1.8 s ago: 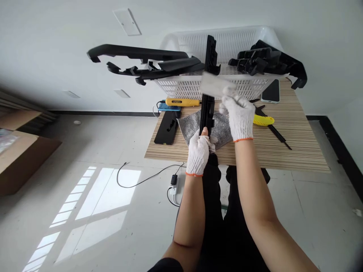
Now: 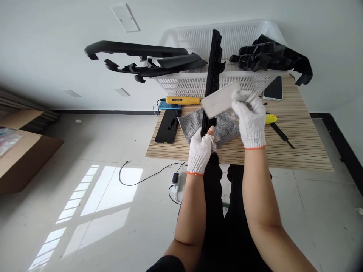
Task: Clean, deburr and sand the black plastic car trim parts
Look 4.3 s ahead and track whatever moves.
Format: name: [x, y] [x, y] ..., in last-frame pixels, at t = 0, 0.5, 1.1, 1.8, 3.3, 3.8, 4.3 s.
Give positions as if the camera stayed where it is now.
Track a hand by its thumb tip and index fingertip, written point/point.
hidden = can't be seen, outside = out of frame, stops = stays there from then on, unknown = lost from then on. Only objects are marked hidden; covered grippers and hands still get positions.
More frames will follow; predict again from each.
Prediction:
long black plastic trim strip: [212, 89] [210, 88] [212, 90] [210, 89] [206, 92] [203, 95] [191, 104]
grey-white sanding block: [221, 100] [226, 95] [222, 106] [221, 99] [212, 109] [210, 114] [214, 101]
left hand: [213, 126]/[213, 135] [217, 131]/[214, 133] [217, 132]/[214, 134] [217, 131]/[214, 134] [219, 132]/[214, 135] [218, 127]/[215, 132] [214, 127]/[216, 133]
right hand: [226, 103]/[228, 102] [229, 102]/[231, 101] [228, 104]/[233, 103] [233, 101]/[236, 96] [220, 100]/[221, 93] [215, 103]/[219, 100] [214, 99]/[219, 104]

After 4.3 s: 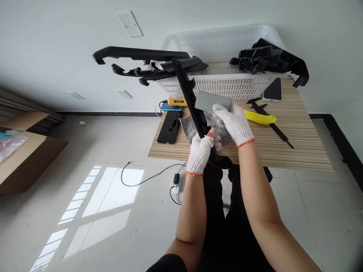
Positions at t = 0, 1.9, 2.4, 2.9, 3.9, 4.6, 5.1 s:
long black plastic trim strip: [192, 106] [215, 128] stops
grey-white sanding block: [214, 103] hidden [228, 102] [228, 103] [221, 113] [245, 96] [234, 99]
left hand: [214, 127]/[216, 134] [222, 132]/[219, 140] stops

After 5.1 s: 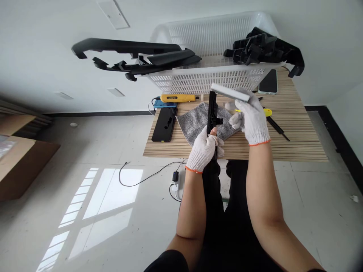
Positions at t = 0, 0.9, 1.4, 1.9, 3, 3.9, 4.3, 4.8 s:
grey-white sanding block: [230, 92] [228, 94] [223, 97] [223, 99] [230, 92] [219, 102] [220, 96] [228, 94]
right hand: [236, 98]/[236, 93] [229, 96]/[234, 95] [230, 99]/[234, 96] [229, 101]/[232, 98] [228, 99]/[227, 98] [226, 104]/[229, 101] [223, 101]/[227, 95] [232, 97]/[232, 101]

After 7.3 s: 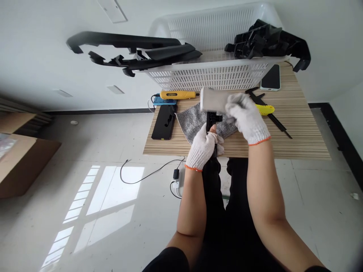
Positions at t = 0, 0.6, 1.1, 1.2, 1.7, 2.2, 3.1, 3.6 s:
long black plastic trim strip: [211, 122] [210, 121] [210, 120] [210, 120] [210, 120] [220, 115] [216, 120] [218, 115]
grey-white sanding block: [217, 100] [226, 97] [232, 95] [236, 98] [241, 99] stops
left hand: [216, 125]/[215, 133] [217, 126]/[215, 133] [216, 125]/[216, 132] [216, 124]/[216, 131] [216, 125]/[216, 132] [229, 138]/[221, 140] [224, 131]/[219, 137] [223, 132]/[219, 138]

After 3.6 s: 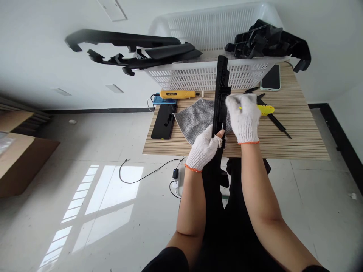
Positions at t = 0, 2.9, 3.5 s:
long black plastic trim strip: [219, 115] [214, 118] [214, 121]
grey-white sanding block: [243, 97] [221, 104] [218, 108]
left hand: [224, 132]/[219, 138] [218, 123]/[216, 133] [218, 124]/[216, 134]
right hand: [231, 97]/[230, 103] [221, 104]/[228, 97] [215, 113]/[222, 118]

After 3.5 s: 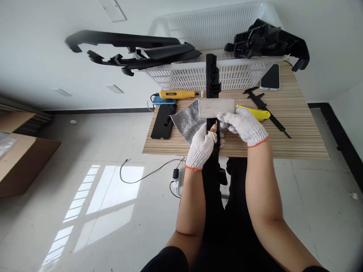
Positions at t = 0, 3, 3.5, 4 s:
long black plastic trim strip: [213, 121] [211, 101] [191, 112] [237, 151]
grey-white sanding block: [217, 108] [236, 94] stops
left hand: [217, 123]/[215, 133] [224, 128]/[219, 133] [218, 132]/[212, 128] [176, 110]/[175, 98]

